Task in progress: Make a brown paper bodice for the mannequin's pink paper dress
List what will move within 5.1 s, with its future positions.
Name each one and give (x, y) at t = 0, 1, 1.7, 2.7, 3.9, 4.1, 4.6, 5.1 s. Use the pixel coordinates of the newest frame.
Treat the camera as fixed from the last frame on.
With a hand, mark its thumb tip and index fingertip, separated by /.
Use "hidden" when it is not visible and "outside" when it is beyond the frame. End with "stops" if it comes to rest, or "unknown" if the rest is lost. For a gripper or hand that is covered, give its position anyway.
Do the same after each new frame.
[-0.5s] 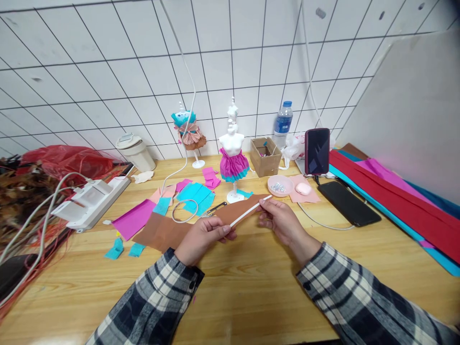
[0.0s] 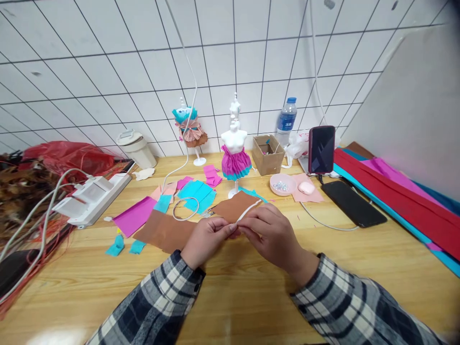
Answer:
long white tape backing strip: (246, 211) hidden hidden (241, 219) (241, 218) (241, 218) (243, 221) (248, 221)
short white tape backing strip: (257, 202) (255, 209) (253, 211) (252, 214) (253, 213) (254, 212) (254, 211) (249, 212)
right hand: (245, 226)/(241, 228) (243, 230)/(239, 231) (242, 229)/(240, 231) (241, 229)/(236, 229) (241, 228)/(236, 226) (241, 229)/(236, 227) (242, 230)/(241, 234) (248, 217)/(251, 220)

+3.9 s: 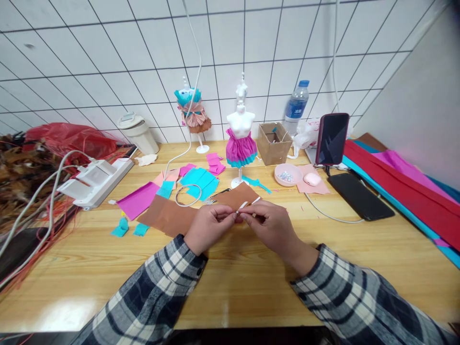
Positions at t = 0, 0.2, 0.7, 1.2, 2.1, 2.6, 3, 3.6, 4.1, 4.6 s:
brown paper piece with taped edge: (236, 197) (236, 197) (238, 198) (240, 201) (220, 182) (230, 189) (245, 186) (242, 198) (239, 196) (231, 198)
long white tape backing strip: (243, 205) (243, 205) (245, 209) (250, 208) (284, 208) (275, 235) (280, 222) (275, 235) (276, 231) (251, 212)
short white tape backing strip: (256, 200) (256, 200) (257, 199) (252, 199) (240, 200) (242, 203) (255, 195) (241, 212) (244, 211) hidden
left hand: (240, 215)/(242, 222) (240, 215)/(241, 223) (240, 219)/(239, 227) (242, 219)/(238, 225) (191, 198)/(190, 203) (198, 203)/(199, 207) (207, 193)/(217, 199) (232, 207)/(236, 211) (233, 212)/(230, 215) (239, 210)/(239, 215)
right hand: (243, 215)/(238, 213) (243, 215)/(238, 214) (244, 217)/(243, 221) (251, 204)/(253, 207) (275, 182)/(275, 189) (246, 208)/(249, 208) (261, 198)/(261, 194) (245, 212)/(245, 211) (251, 201)/(252, 200) (243, 213)/(240, 214)

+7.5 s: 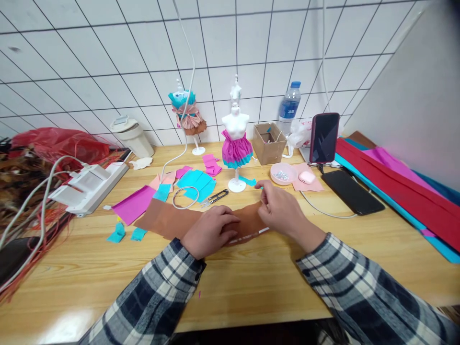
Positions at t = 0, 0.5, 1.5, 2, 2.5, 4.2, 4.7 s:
brown paper piece with taped edge: (244, 223) (243, 222) (240, 238) stops
pink earbud case: (306, 176) (303, 176) (234, 222) (236, 224) (233, 228) (230, 220) (230, 216)
left hand: (236, 231)/(242, 223) (231, 217)/(235, 216) (232, 210)/(241, 208) (237, 213)/(243, 203) (234, 212)/(234, 201) unknown
right hand: (260, 207)/(254, 190) (306, 175)/(307, 173) (231, 227)/(227, 213) (239, 216)/(232, 220) (235, 221)/(238, 222) (238, 230)/(229, 212) (238, 226)/(230, 205)

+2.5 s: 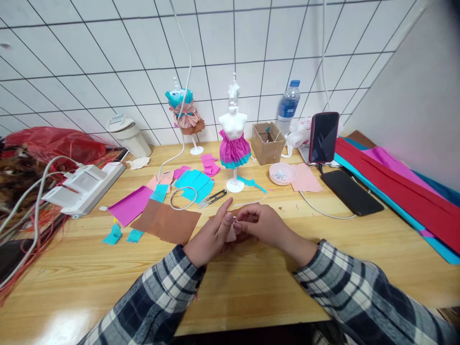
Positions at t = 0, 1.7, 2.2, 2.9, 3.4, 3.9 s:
brown paper piece with taped edge: (241, 238) (241, 238) (241, 238) (248, 218) (248, 216) (239, 211)
pink earbud case: (231, 230) (230, 221) (230, 217) (293, 175) (298, 168) (300, 176)
short white tape backing strip: hidden hidden hidden (267, 230) (261, 227) (253, 217)
right hand: (233, 222)/(237, 223) (236, 231)/(227, 213) (237, 227)/(229, 206) (294, 181)/(296, 170) (297, 174)/(302, 164) (300, 177)/(308, 164)

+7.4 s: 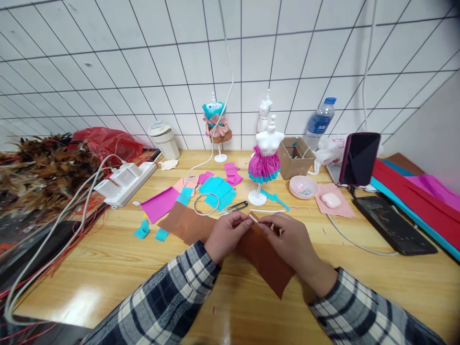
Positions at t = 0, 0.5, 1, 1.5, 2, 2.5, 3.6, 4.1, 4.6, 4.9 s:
left hand: (255, 222)/(252, 227) (255, 228)/(261, 228) (254, 227)/(257, 232) (257, 230)/(260, 235) (255, 228)/(256, 233) (253, 226)/(255, 232) (252, 226)/(255, 234) (254, 230)/(255, 238) (256, 225)/(259, 229) (257, 227)/(258, 232)
right hand: (262, 225)/(258, 225) (262, 224)/(256, 223) (261, 227)/(257, 227) (261, 227)/(263, 233) (257, 226)/(257, 231) (258, 226)/(254, 226) (259, 226)/(256, 224) (260, 229)/(258, 232) (262, 220)/(262, 224) (260, 226)/(257, 224)

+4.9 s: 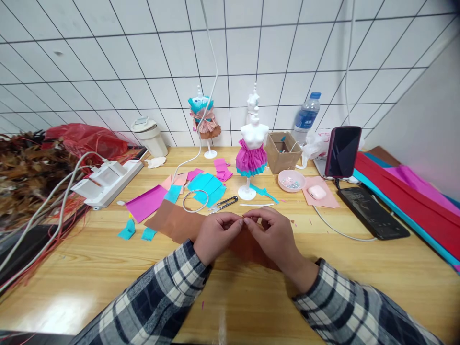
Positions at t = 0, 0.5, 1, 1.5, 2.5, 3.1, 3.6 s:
brown paper piece with taped edge: (249, 247) (250, 246) (252, 250) (253, 248) (246, 231) (251, 234) (252, 236)
short white tape backing strip: hidden hidden hidden hidden (302, 185) (287, 144) hidden
left hand: (245, 221)/(246, 227) (244, 221)/(246, 227) (244, 222)/(247, 226) (245, 220)/(249, 222) (223, 229)/(223, 218) (226, 233)/(223, 210) (232, 242)/(233, 242)
right hand: (248, 220)/(245, 219) (249, 218)/(248, 220) (247, 218)/(247, 222) (248, 215)/(249, 219) (310, 170)/(314, 174) (295, 137)/(293, 137) (296, 148)/(292, 145)

